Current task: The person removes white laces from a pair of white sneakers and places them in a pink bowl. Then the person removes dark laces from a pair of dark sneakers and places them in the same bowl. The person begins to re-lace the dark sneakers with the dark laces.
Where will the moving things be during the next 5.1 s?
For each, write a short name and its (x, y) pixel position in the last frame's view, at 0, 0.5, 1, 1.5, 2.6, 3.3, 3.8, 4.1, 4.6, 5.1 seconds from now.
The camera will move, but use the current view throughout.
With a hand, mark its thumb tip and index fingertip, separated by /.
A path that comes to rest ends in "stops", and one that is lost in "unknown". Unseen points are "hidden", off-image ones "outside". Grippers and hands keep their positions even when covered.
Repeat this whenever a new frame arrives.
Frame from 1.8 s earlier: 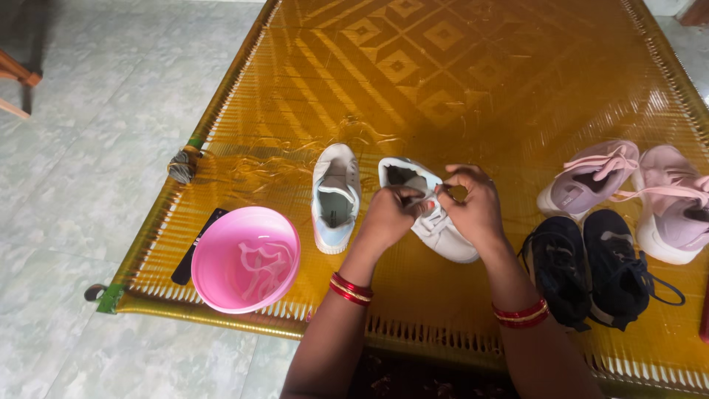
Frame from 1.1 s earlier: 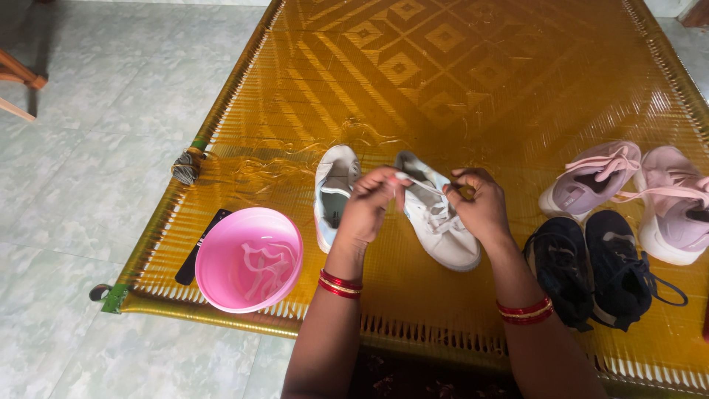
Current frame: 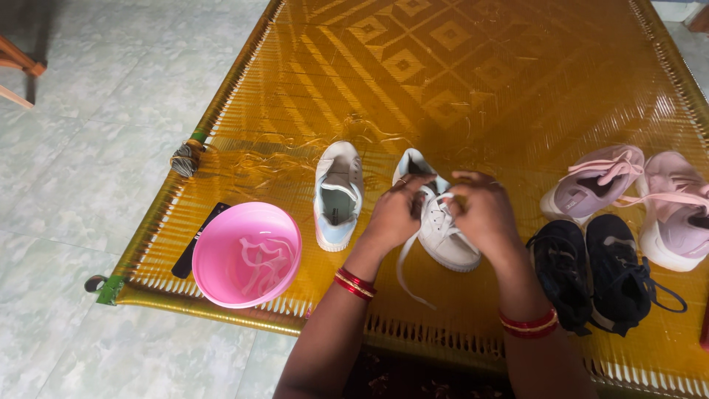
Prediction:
white sneaker: (436, 213) (440, 211) (423, 204) (424, 210) (434, 207) (431, 204) (431, 203) (432, 204) (428, 203) (426, 208)
white shoelace: (425, 222) (495, 193) (441, 199) (438, 203) (453, 198) (460, 193) (448, 195) (471, 194) (443, 198) (454, 208)
left hand: (421, 201)/(435, 178) (427, 207)/(435, 196) (421, 195)/(419, 187) (421, 198)/(421, 194) (427, 198)/(427, 191) (425, 197)/(424, 191) (424, 197)/(424, 192) (423, 197)/(424, 194) (423, 198)/(424, 194) (418, 202)/(423, 200)
right hand: (445, 199)/(448, 190) (548, 161)/(570, 153) (435, 214)/(440, 200) (436, 204)/(439, 199) (476, 177)/(475, 169) (500, 183)/(501, 179) (464, 200)/(470, 192) (513, 180)/(516, 171) (450, 204)/(455, 196) (483, 195)/(475, 177)

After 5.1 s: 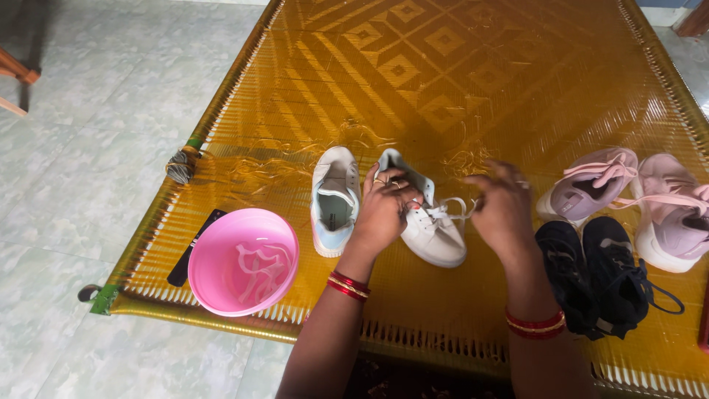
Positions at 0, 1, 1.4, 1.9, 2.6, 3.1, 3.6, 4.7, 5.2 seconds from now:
white shoelace: (449, 213) (453, 187) (460, 163) (419, 217) (423, 221) (432, 207) (428, 209) (447, 208) (462, 200)
left hand: (412, 207)/(418, 205) (430, 215)/(420, 202) (411, 189)/(405, 187) (391, 176)/(381, 178) (412, 203)/(400, 208) (413, 193)/(403, 200) stops
right hand: (477, 200)/(469, 182) (481, 173)/(468, 163) (533, 161)/(513, 134) (429, 208)/(430, 203) (420, 215)/(424, 209) (440, 210)/(443, 202) (435, 206)/(439, 199) (468, 192)/(464, 207) (560, 173)/(530, 165)

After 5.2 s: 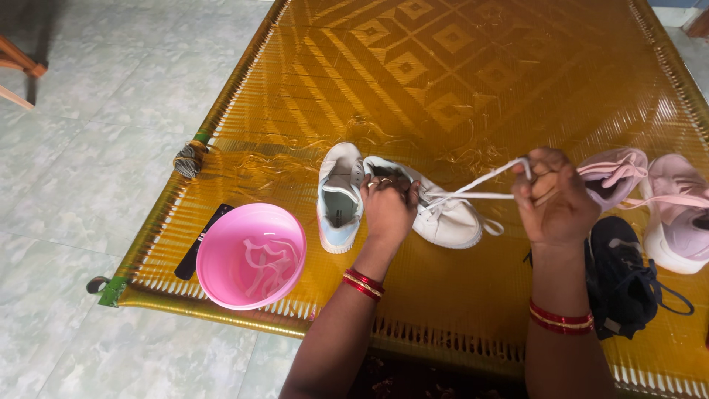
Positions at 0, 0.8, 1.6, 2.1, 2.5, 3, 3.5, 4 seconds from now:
white shoelace: (471, 193) (447, 201) (441, 206) (445, 207) (445, 209) (449, 205) (441, 208) (449, 207)
left hand: (416, 184)/(409, 189) (418, 201)/(423, 190) (418, 195)/(422, 188) (419, 199)/(424, 192) (422, 199)/(427, 193) stops
right hand: (572, 166)/(541, 158) (460, 190)/(462, 177) (437, 210)/(437, 203) (439, 215)/(454, 207) (447, 197)/(458, 199) (459, 192)/(477, 193) (441, 210)/(448, 208) (459, 190)/(461, 191)

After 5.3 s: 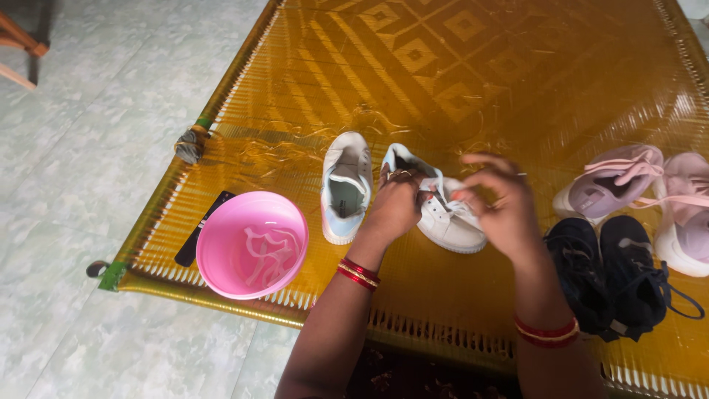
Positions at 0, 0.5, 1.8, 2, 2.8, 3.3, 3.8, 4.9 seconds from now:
white shoelace: (452, 203) (471, 212) (480, 161) (474, 144) (423, 178) (436, 195) (434, 183) (450, 191)
left hand: (425, 194)/(430, 182) (450, 218)/(444, 205) (436, 185)/(428, 182) (406, 173)/(402, 170) (368, 133)/(358, 115) (426, 180)/(432, 182) (411, 149)/(401, 135) (434, 168)/(427, 174)
right hand: (457, 194)/(462, 189) (479, 187)/(480, 180) (555, 157)/(545, 135) (573, 157)/(565, 129) (443, 201)/(449, 201) (445, 207)/(454, 202) (451, 209)/(453, 205) (462, 188)/(469, 190)

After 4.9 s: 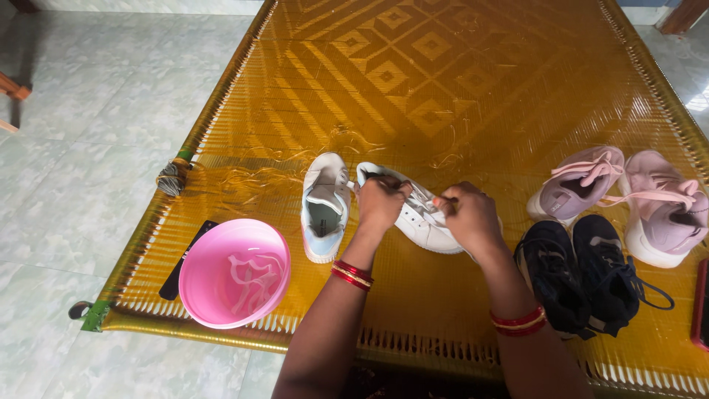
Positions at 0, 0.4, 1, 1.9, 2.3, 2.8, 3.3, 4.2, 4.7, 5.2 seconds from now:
white shoelace: (428, 204) (439, 206) (451, 193) (471, 191) (472, 202) (441, 220) (447, 211) (442, 155) (366, 194) (379, 208)
left hand: (410, 183)/(404, 190) (409, 184)/(402, 193) (407, 184)/(402, 192) (404, 185)/(399, 195) (404, 191)/(398, 197) (411, 187)/(403, 195) (408, 203)/(413, 199) (391, 177)/(386, 174) (326, 155)/(324, 139) (341, 187)/(346, 178)
right hand: (438, 201)/(446, 202) (462, 180)/(470, 178) (478, 172)/(470, 178) (497, 161)/(531, 182) (516, 159)/(535, 183) (440, 188)/(459, 195) (459, 210)/(461, 202) (515, 165)/(524, 132) (431, 220)/(428, 211) (426, 227)/(429, 220)

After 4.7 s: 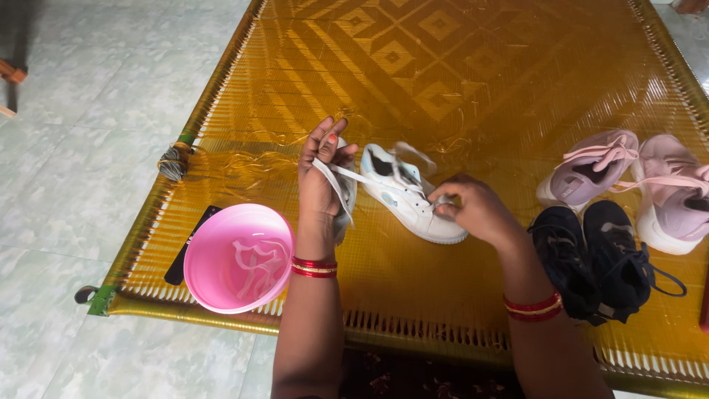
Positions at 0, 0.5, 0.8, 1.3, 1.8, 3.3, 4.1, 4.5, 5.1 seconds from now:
white shoelace: (371, 182) (384, 196) (417, 187) (431, 204) (449, 208) (436, 204) (423, 184) (411, 179) (427, 192)
left hand: (331, 141)/(329, 125) (346, 174)/(352, 165) (424, 215)/(428, 208) (432, 220)/(428, 202) (436, 223)/(430, 208) (423, 200)/(424, 186) (413, 174)/(408, 173) (371, 153)/(375, 153) (420, 195)/(416, 175)
right hand: (437, 209)/(434, 199) (432, 215)/(435, 208) (437, 209)/(439, 203) (443, 202)/(441, 197) (452, 189)/(462, 193) (447, 209)/(444, 203) (464, 191)/(465, 188) (475, 183)/(475, 184) (449, 194)/(441, 180)

